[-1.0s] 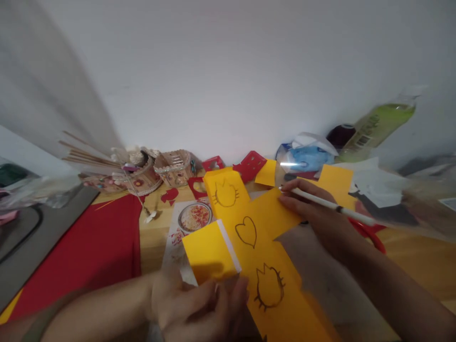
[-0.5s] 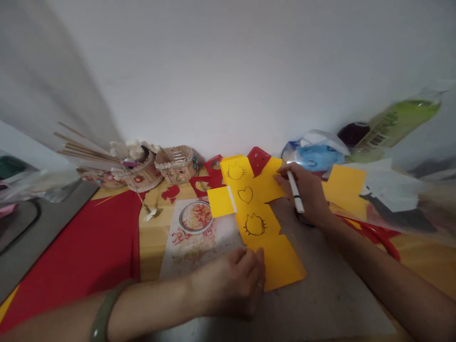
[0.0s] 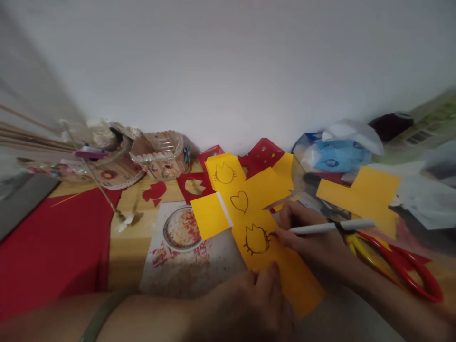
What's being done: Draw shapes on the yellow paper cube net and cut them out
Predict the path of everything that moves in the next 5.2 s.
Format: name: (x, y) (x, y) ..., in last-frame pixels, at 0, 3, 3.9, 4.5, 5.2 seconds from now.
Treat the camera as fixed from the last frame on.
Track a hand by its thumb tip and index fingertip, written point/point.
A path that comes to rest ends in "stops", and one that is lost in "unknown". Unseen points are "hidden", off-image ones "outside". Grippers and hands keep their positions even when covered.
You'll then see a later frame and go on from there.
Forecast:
white marker pen with black tip: (324, 228) (331, 249) (332, 238) (344, 232) (373, 241)
right hand: (275, 228)/(292, 234) (279, 230)/(300, 247) (286, 224)/(308, 243) (321, 223)/(332, 230) (319, 216)/(328, 230)

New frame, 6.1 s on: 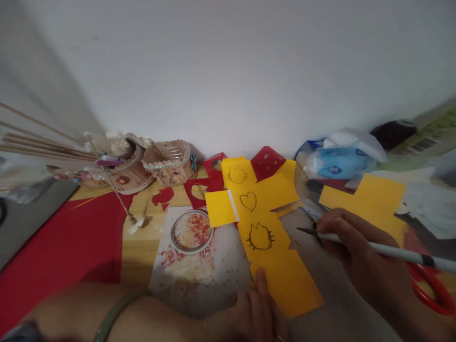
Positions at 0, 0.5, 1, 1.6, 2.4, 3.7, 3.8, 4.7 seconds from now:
white marker pen with black tip: (378, 248) (376, 248) (355, 260) (335, 273) (332, 264) (338, 276) (339, 278) (331, 279)
left hand: (270, 306)/(259, 295) (271, 314)/(261, 294) (273, 319)/(260, 294) (272, 320)/(261, 302) (278, 315)/(264, 304) (281, 320)/(265, 311) (280, 324)/(265, 313) (280, 332)/(268, 313)
right hand: (318, 213)/(323, 236) (309, 217)/(327, 241) unknown

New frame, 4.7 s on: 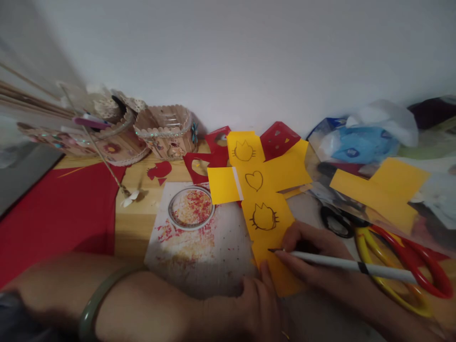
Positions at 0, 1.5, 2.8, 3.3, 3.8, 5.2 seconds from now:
white marker pen with black tip: (342, 263) (338, 270) (336, 268) (336, 268) (334, 266) (336, 270)

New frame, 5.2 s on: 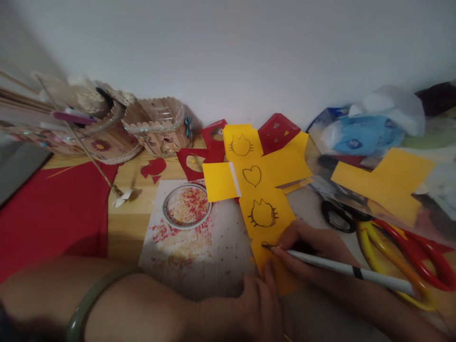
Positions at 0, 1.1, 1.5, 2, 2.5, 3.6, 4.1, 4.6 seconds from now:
white marker pen with black tip: (338, 267) (345, 269) (351, 271) (354, 270) (343, 268) (363, 275) (361, 279) (358, 279)
left hand: (284, 308)/(268, 289) (286, 308)/(268, 290) (284, 306)/(267, 290) (278, 304)/(265, 289) (285, 310)/(267, 290) (284, 305)/(268, 293) (288, 304)/(267, 295) (286, 306)/(268, 300)
right hand: (275, 247)/(283, 258) (280, 244)/(291, 260) (285, 246)/(299, 264) (284, 247)/(299, 263) (277, 245)/(291, 260) (285, 247)/(306, 258) (285, 251)/(308, 270) (286, 251)/(308, 270)

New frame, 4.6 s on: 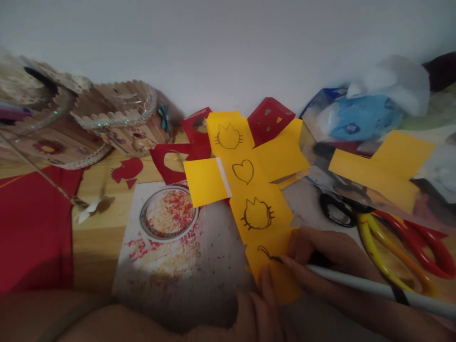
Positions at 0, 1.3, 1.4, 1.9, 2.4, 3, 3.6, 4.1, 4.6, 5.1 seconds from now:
white marker pen with black tip: (367, 285) (370, 280) (369, 281) (367, 279) (369, 281) (371, 281) (370, 278) (371, 277) (375, 273) (379, 270)
left hand: (287, 324)/(267, 312) (287, 322)/(267, 310) (287, 323)/(266, 311) (288, 330)/(266, 307) (284, 322)/(266, 308) (287, 323)/(266, 308) (289, 322)/(268, 309) (289, 326)/(267, 313) (285, 321)/(266, 309) (297, 325)/(264, 312)
right hand: (284, 254)/(309, 276) (285, 245)/(310, 265) (284, 247)/(309, 267) (285, 243)/(307, 262) (289, 242)/(313, 262) (290, 242)/(314, 261) (290, 241)/(315, 262) (293, 240)/(319, 261) (294, 239)/(322, 260) (295, 239)/(325, 259)

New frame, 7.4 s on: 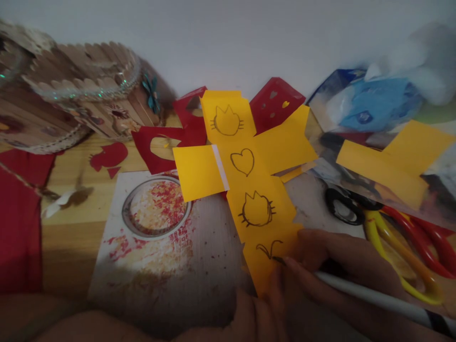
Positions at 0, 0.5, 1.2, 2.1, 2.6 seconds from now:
white marker pen with black tip: (369, 294) (368, 290) (370, 287) (371, 283) (377, 283)
left hand: outside/(287, 317) (301, 341)/(265, 318) (299, 333)/(263, 325) (300, 336)/(264, 323) (296, 331)/(265, 323)
right hand: (287, 251)/(315, 284) (290, 251)/(316, 280) (292, 243)/(320, 272) stops

